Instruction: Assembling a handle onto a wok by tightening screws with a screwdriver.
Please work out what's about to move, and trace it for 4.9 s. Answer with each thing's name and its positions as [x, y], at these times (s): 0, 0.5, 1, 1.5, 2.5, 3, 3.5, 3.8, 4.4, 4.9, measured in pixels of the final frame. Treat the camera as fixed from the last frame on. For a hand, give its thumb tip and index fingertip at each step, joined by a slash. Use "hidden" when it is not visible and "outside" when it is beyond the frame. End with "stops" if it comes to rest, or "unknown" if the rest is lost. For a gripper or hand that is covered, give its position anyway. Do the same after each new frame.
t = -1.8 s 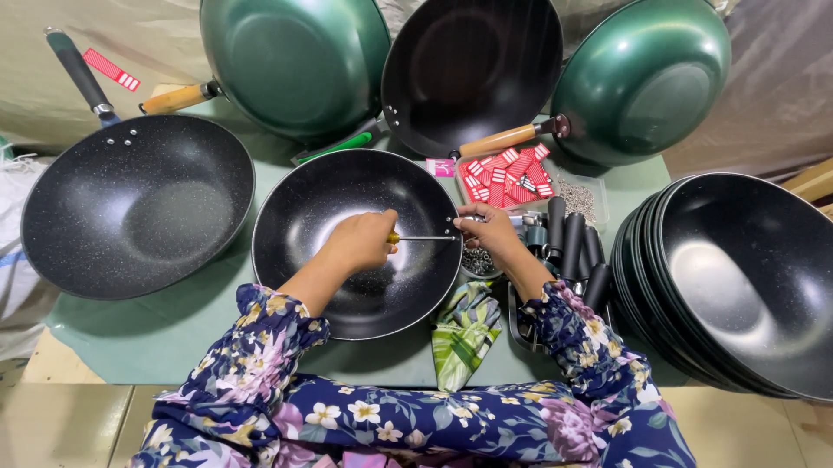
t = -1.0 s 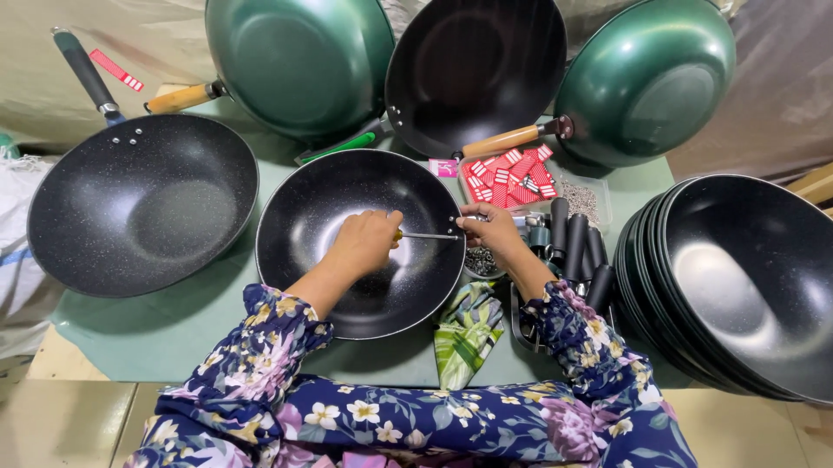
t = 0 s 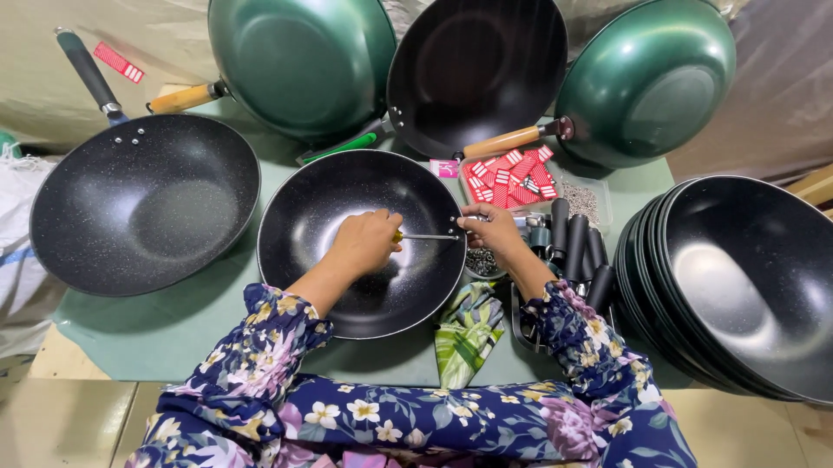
yellow-handled screwdriver: [402, 237] [402, 238] [401, 236] [403, 237] [502, 325] [505, 316] [505, 312] stops
black cylindrical wok handle: [601, 287] [601, 287] [601, 287] [601, 287] [601, 287] [598, 297] [595, 307] [583, 314] [576, 270] [508, 245]
left hand: [398, 250]/[391, 230] [397, 251]/[389, 232] [396, 247]/[391, 226] [404, 247]/[390, 240] [524, 306]/[508, 292] [507, 302]/[497, 289] [553, 308]/[551, 295] [571, 311]/[572, 287] [566, 303]/[562, 281] [496, 268]/[497, 244]
right hand: [458, 222]/[460, 212] [457, 222]/[460, 212] [458, 222]/[460, 211] [473, 223]/[476, 208] [527, 265]/[530, 273] [544, 257]/[540, 252] [611, 277]/[617, 269] [590, 290]/[601, 277] [569, 273]/[594, 220] [498, 264]/[515, 216]

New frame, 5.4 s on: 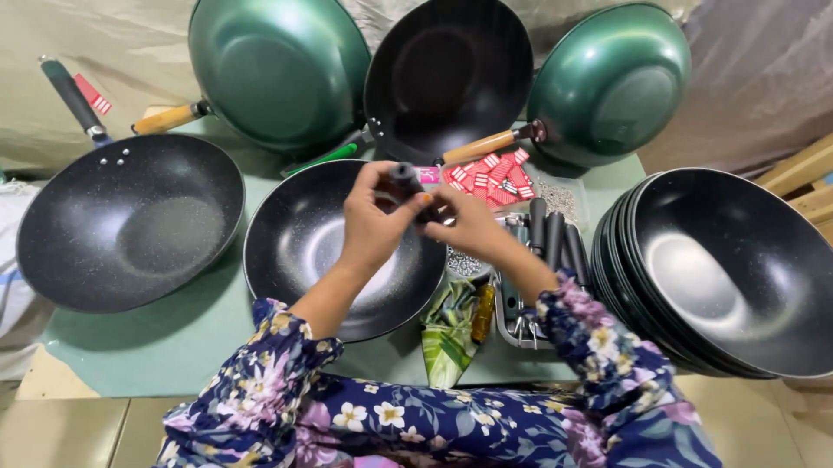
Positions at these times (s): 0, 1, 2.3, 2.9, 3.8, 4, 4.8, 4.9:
black cylindrical wok handle: [414, 191] [422, 206] [413, 202] [432, 231] [436, 225] [437, 226] [444, 219] [447, 218]
left hand: [428, 195]/[406, 172] [433, 213]/[421, 184] [407, 198]/[394, 172] [454, 245]/[451, 218] [436, 259]/[435, 239] [437, 259]/[432, 238] [447, 229]/[432, 205] [452, 229]/[432, 199]
right hand: [424, 229]/[422, 202] [429, 232]/[431, 205] [433, 230]/[440, 211] [421, 242]/[424, 228] [426, 241]/[442, 196] [426, 240]/[439, 199] [451, 234]/[447, 208] [463, 230]/[454, 206]

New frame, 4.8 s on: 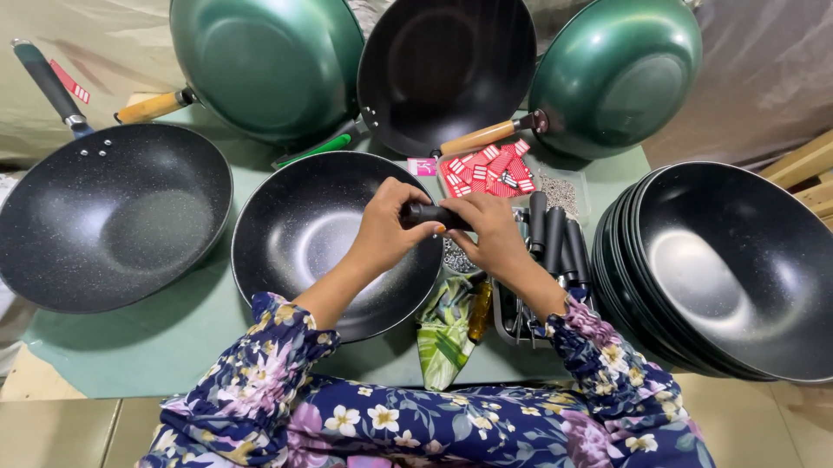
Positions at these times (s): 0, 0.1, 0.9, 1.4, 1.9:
black cylindrical wok handle: [439, 216] [442, 214] [505, 211] [493, 198] [482, 212]
left hand: [442, 226]/[426, 201] [447, 226]/[427, 194] [468, 236]/[465, 207] [461, 237]/[463, 207] [459, 236]/[455, 213]
right hand: [447, 230]/[442, 204] [459, 226]/[450, 201] [520, 223]/[515, 203] [494, 218]/[498, 197] [485, 229]/[491, 211]

